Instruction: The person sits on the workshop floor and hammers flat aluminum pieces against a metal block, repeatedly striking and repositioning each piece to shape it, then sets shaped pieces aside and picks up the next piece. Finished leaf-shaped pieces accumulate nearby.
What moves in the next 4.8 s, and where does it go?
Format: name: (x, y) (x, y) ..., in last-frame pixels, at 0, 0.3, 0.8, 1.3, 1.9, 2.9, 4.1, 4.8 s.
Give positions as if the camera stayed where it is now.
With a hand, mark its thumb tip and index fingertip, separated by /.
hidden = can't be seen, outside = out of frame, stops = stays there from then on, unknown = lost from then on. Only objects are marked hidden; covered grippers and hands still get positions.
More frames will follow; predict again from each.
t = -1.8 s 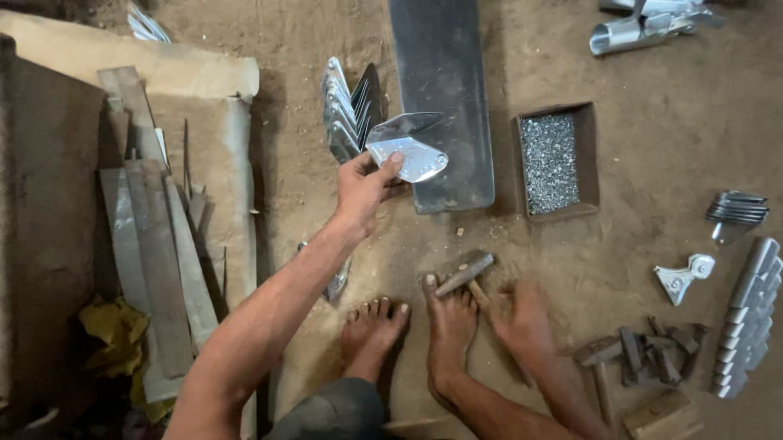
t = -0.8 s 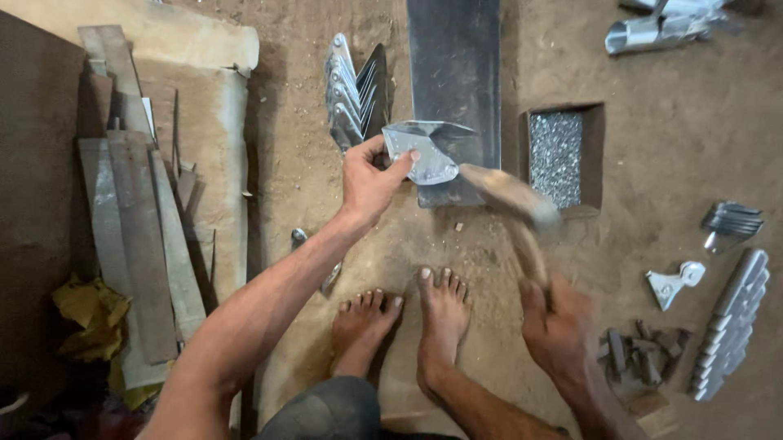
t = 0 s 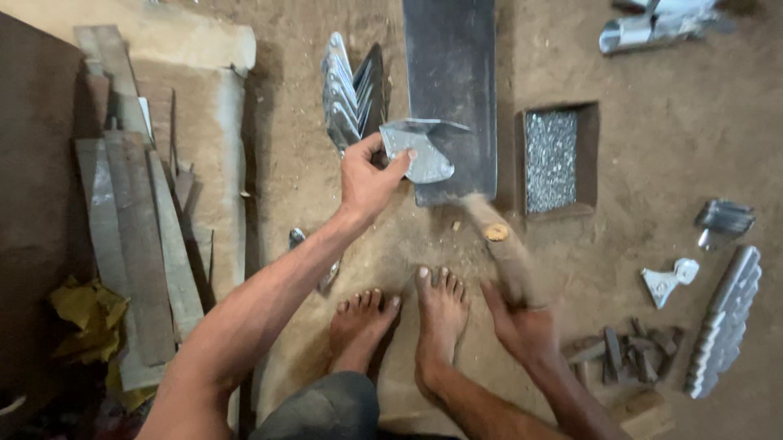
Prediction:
wooden-handled hammer: (504, 251) (576, 308) (476, 297) (476, 297) (474, 293) (514, 240) (473, 298) (473, 298)
folded leaf-shaped aluminum piece: (420, 147) (421, 147) (437, 123) (417, 131) (416, 146) (419, 153) (371, 155) (318, 281)
left hand: (410, 152)/(410, 145) (410, 152)/(409, 147) (413, 143)/(391, 101) (400, 146)/(398, 148) (406, 158)/(406, 160) (411, 160)/(402, 161) (394, 168)/(381, 164) (354, 179)/(356, 107)
right hand: (503, 290)/(515, 285) (523, 299)/(515, 287) (516, 303)/(508, 297) (451, 194)/(456, 183) (474, 310)/(494, 301) (501, 261)/(510, 253) (522, 301)/(517, 295) (476, 251)/(480, 245)

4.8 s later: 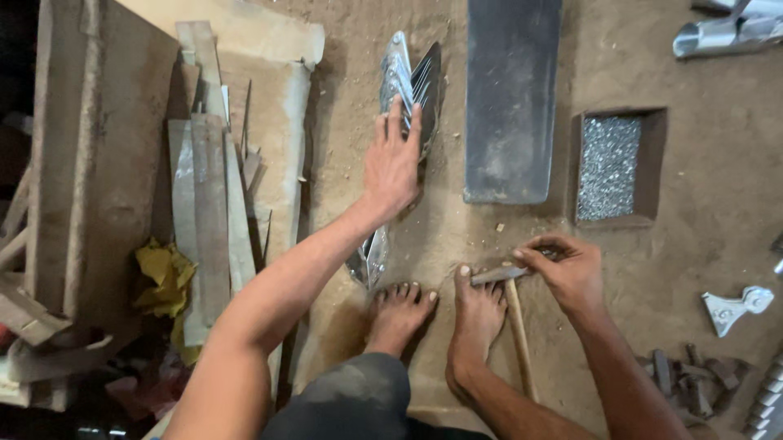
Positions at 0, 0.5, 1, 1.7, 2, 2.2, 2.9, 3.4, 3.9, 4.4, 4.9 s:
wooden-handled hammer: (514, 303) (514, 303) (514, 303) (512, 302) (519, 297) (547, 293) (558, 234) (579, 252) (618, 264) (515, 294) (519, 302)
folded leaf-shaped aluminum piece: hidden (406, 149) (406, 145) (408, 104) (510, 120) (512, 140) (512, 146) (516, 150) (517, 147) (507, 153) (466, 148)
left hand: (404, 175)/(415, 105) (399, 192)/(400, 123) (382, 189)/(401, 140) (391, 145)/(403, 107) (482, 138)/(484, 107) (484, 155)/(484, 137) (480, 160)/(483, 138) (482, 163)/(494, 138) (483, 154)/(494, 134) (483, 148)/(481, 115) (453, 153)/(447, 159)
right hand: (522, 255)/(526, 250) (509, 228)/(524, 224) (523, 242)/(541, 238) (503, 325)/(525, 310) (520, 326)/(527, 325) (540, 335)/(554, 330) (555, 285)/(561, 277) (551, 263)/(558, 265) (563, 293)/(567, 286) (528, 313)/(530, 316) (527, 256)/(531, 251)

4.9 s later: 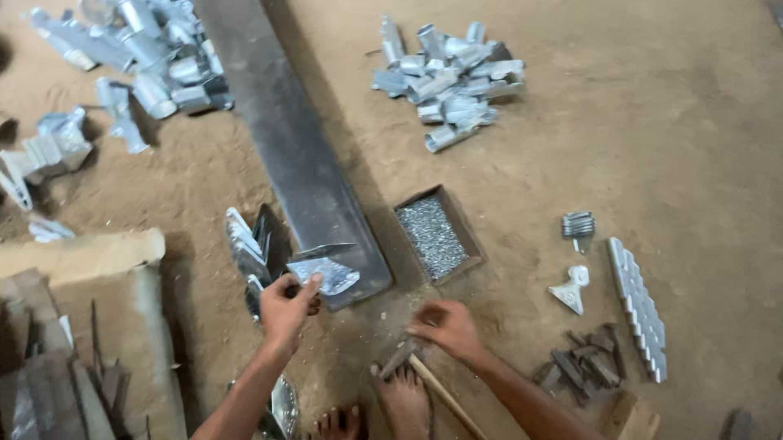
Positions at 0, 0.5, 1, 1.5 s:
wooden-handled hammer: (422, 373) (422, 373) (427, 357) (387, 297)
left hand: (314, 277)/(313, 283) (306, 266)/(308, 261) (309, 273)/(311, 270) (316, 273)/(314, 274)
right hand: (414, 329)/(416, 324) (396, 327)/(400, 304) (456, 395)/(464, 375) (420, 336)/(433, 333)

